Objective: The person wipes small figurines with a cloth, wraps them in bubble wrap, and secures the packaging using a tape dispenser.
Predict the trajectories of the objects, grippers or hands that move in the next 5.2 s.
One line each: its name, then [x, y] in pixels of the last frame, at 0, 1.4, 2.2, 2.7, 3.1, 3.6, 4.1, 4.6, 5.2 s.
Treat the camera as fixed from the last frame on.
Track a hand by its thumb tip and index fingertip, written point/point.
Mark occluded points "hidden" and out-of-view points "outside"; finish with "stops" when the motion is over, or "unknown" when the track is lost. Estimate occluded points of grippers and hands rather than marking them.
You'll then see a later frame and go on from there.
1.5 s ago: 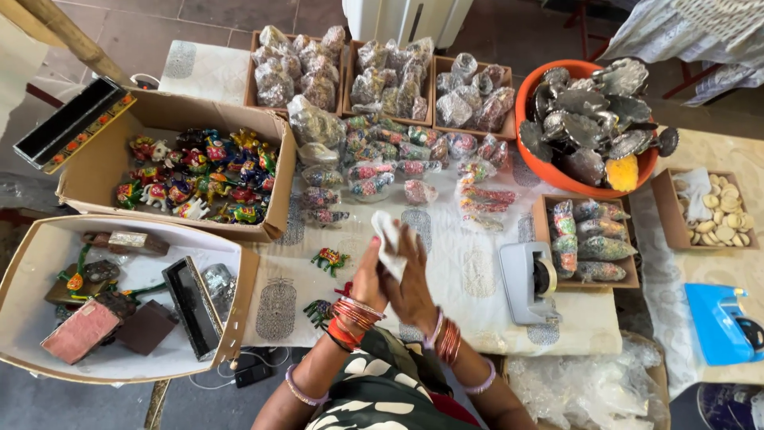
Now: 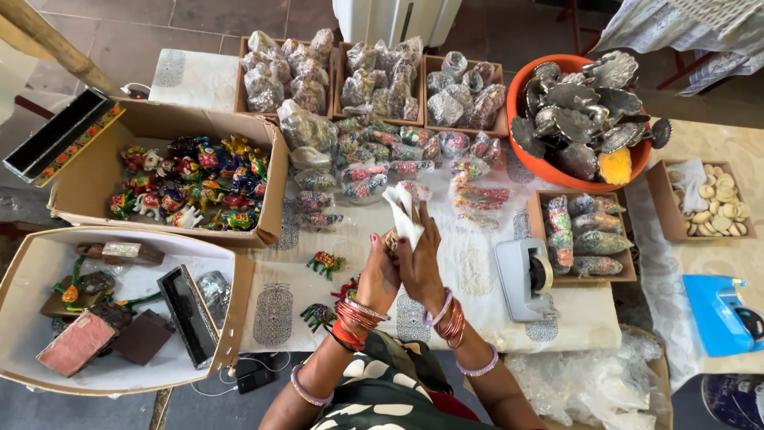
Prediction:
white wiping cloth: [405, 215] [420, 242] [426, 268] [406, 239] [401, 228] [403, 220] [406, 215] [402, 215] [400, 234]
small beige carved figurine: [390, 241] [403, 266] [404, 265] hidden hidden hidden hidden hidden hidden
left hand: [374, 238]/[404, 226] [382, 251]/[410, 249] [390, 254]/[402, 238] [385, 253]/[401, 236] [385, 249]/[408, 242] [385, 248]/[406, 244] [387, 247]/[405, 242] [386, 247]/[403, 242] [381, 240]/[400, 237]
right hand: [402, 240]/[406, 209] [444, 233]/[410, 225] [440, 282]/[419, 290] [412, 271]/[414, 224] [401, 259]/[399, 217] [400, 251]/[402, 208] [403, 246]/[407, 205] [400, 247]/[401, 205] [399, 267]/[398, 228]

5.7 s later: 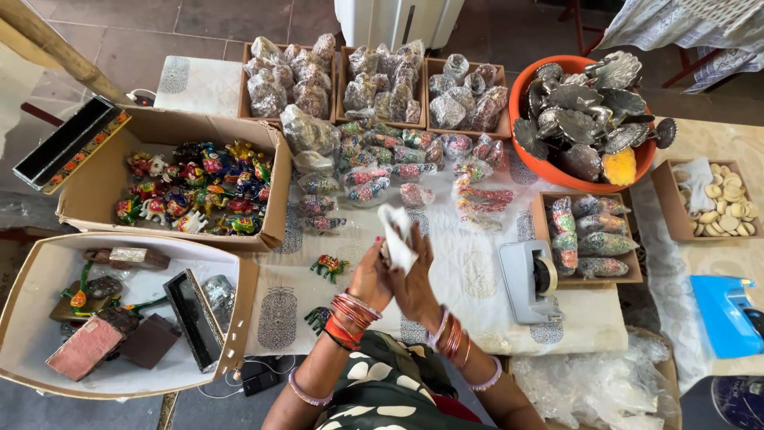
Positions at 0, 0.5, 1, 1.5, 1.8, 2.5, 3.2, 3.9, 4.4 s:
white wiping cloth: [398, 236] [393, 242] [407, 220] [430, 244] [431, 252] [420, 268] [435, 248] [450, 252] [416, 234]
small beige carved figurine: hidden hidden [395, 266] [393, 264] [395, 261] [394, 250] [402, 250] [407, 247] [406, 257]
left hand: [377, 242]/[396, 236] [376, 244]/[396, 238] [384, 250]/[408, 243] [382, 252]/[393, 247] [383, 254]/[388, 248] [383, 253]/[396, 241] [386, 252]/[405, 241] [392, 252]/[407, 228] [395, 256]/[414, 241]
right hand: [395, 271]/[392, 236] [391, 273]/[393, 234] [410, 240]/[416, 216] [448, 243]/[431, 235] [438, 263]/[423, 269] [433, 285]/[432, 271] [455, 262]/[441, 238] [455, 279]/[461, 256] [419, 256]/[427, 226]

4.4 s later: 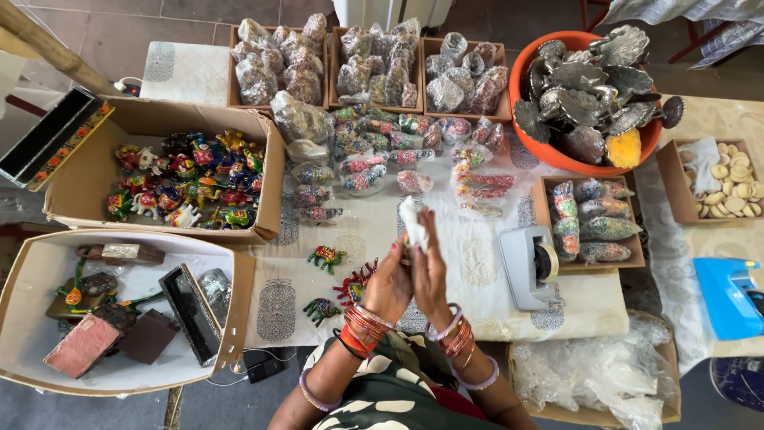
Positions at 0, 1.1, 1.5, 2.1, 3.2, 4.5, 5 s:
white wiping cloth: [414, 222] [422, 226] [444, 234] [406, 226] [407, 231] [415, 223] [399, 243]
left hand: [393, 246]/[413, 229] [387, 247]/[416, 236] [375, 236]/[415, 228] [388, 243]/[406, 229] [382, 243]/[405, 228] [375, 241]/[409, 230] [372, 242]/[401, 231]
right hand: [418, 245]/[426, 213] [438, 216]/[420, 208] [449, 229]/[450, 208] [411, 238]/[410, 208] [410, 249]/[414, 220] [422, 248]/[418, 219] [416, 257]/[396, 237]

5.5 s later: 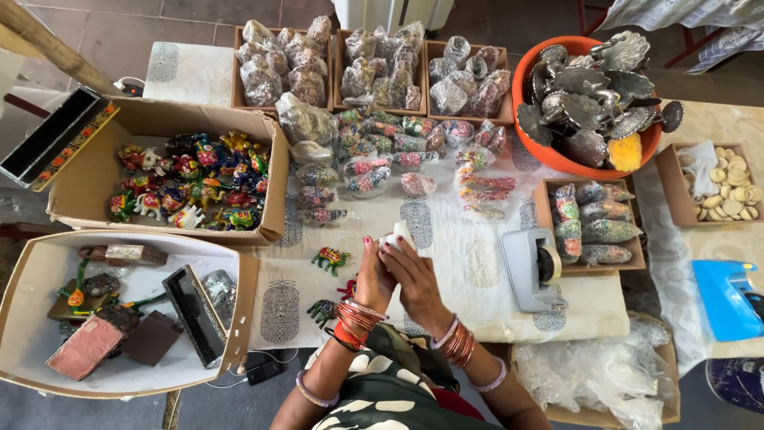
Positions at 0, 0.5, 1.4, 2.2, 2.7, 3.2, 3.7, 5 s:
white wiping cloth: [398, 236] [416, 230] [396, 230] [407, 229] [399, 235] [432, 220] [440, 236] [399, 260]
small beige carved figurine: [392, 254] [386, 254] [387, 260] [390, 256] [384, 257] [404, 259] [417, 263] [408, 246]
left hand: [366, 252]/[391, 247] [363, 241]/[391, 234] [363, 244]/[389, 249] [376, 245]/[397, 231] [361, 242]/[393, 235] [364, 241]/[410, 237] [355, 243]/[419, 233] [352, 242]/[404, 228]
right hand: [401, 270]/[386, 252] [429, 253]/[425, 225] [413, 259]/[391, 245] [411, 261]/[399, 245] [412, 267]/[391, 252] [440, 244]/[433, 218] [452, 243]/[449, 223] [422, 287]/[404, 265]

